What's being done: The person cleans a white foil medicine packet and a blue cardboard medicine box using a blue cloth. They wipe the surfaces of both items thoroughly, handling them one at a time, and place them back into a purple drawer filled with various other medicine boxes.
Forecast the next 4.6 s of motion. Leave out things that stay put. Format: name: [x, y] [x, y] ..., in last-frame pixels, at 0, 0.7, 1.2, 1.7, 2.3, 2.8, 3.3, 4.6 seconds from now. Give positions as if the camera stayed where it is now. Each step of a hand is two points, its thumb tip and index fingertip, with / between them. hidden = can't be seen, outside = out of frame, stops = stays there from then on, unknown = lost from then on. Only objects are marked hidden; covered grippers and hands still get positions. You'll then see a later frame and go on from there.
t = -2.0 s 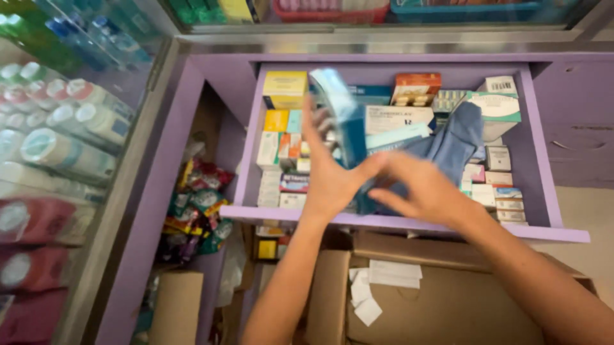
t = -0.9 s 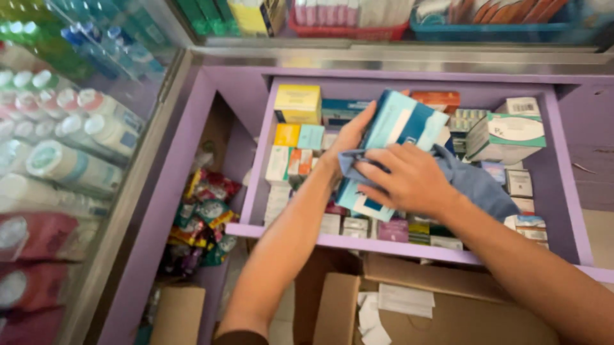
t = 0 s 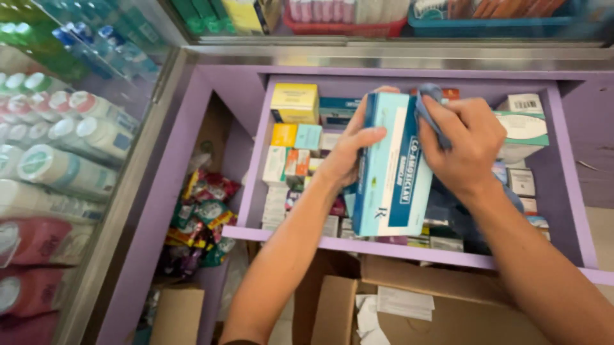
blue Co-Amoxiclav medicine box: [393, 163] [405, 161] [390, 144] [385, 140] [358, 127] [336, 114] [331, 112] [353, 107]
blue cloth: [460, 206] [489, 195] [470, 184] [473, 185] [471, 192] [465, 186] stops
left hand: [377, 125]/[391, 91] [370, 112]/[414, 93] [340, 106]/[388, 84] [328, 105]/[374, 82] [292, 103]/[337, 68] [262, 103]/[301, 61] [247, 112]/[282, 78] [274, 93]/[314, 67]
right hand: [417, 123]/[416, 112] [404, 138]/[404, 112] [376, 157]/[372, 129] [369, 168]/[360, 139] [385, 145]/[385, 113] [371, 162]/[365, 134] [376, 173]/[368, 145] [407, 164]/[419, 111]

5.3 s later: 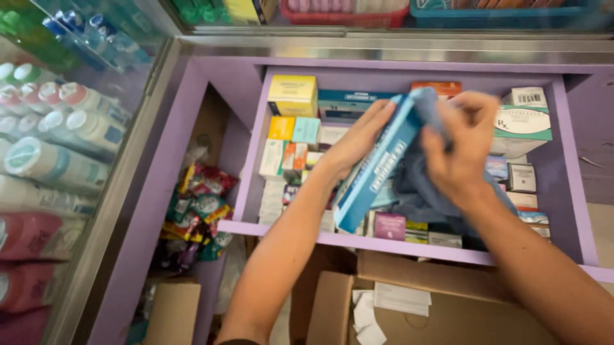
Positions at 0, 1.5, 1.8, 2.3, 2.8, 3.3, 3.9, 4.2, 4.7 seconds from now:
blue Co-Amoxiclav medicine box: [379, 163] [380, 159] [379, 161] [379, 167] [381, 193] [371, 176] [360, 168] [363, 171] [360, 165]
blue cloth: [430, 187] [442, 193] [412, 184] [434, 190] [481, 195] [472, 186] [474, 186] [469, 183] [469, 181]
left hand: [393, 106]/[407, 109] [387, 102]/[406, 90] [393, 109]/[409, 98] [393, 121]/[408, 90] [406, 142]/[421, 127] [388, 131]/[400, 137] [365, 113]/[374, 115] [372, 112]/[386, 122] [373, 114]/[380, 138]
right hand: [427, 133]/[434, 113] [357, 226]/[333, 213] [398, 169]/[400, 166] [446, 162]/[446, 141] [441, 156]/[432, 143] [412, 198]/[403, 180] [403, 170]/[385, 145] [404, 170]/[386, 150] [397, 172]/[379, 161]

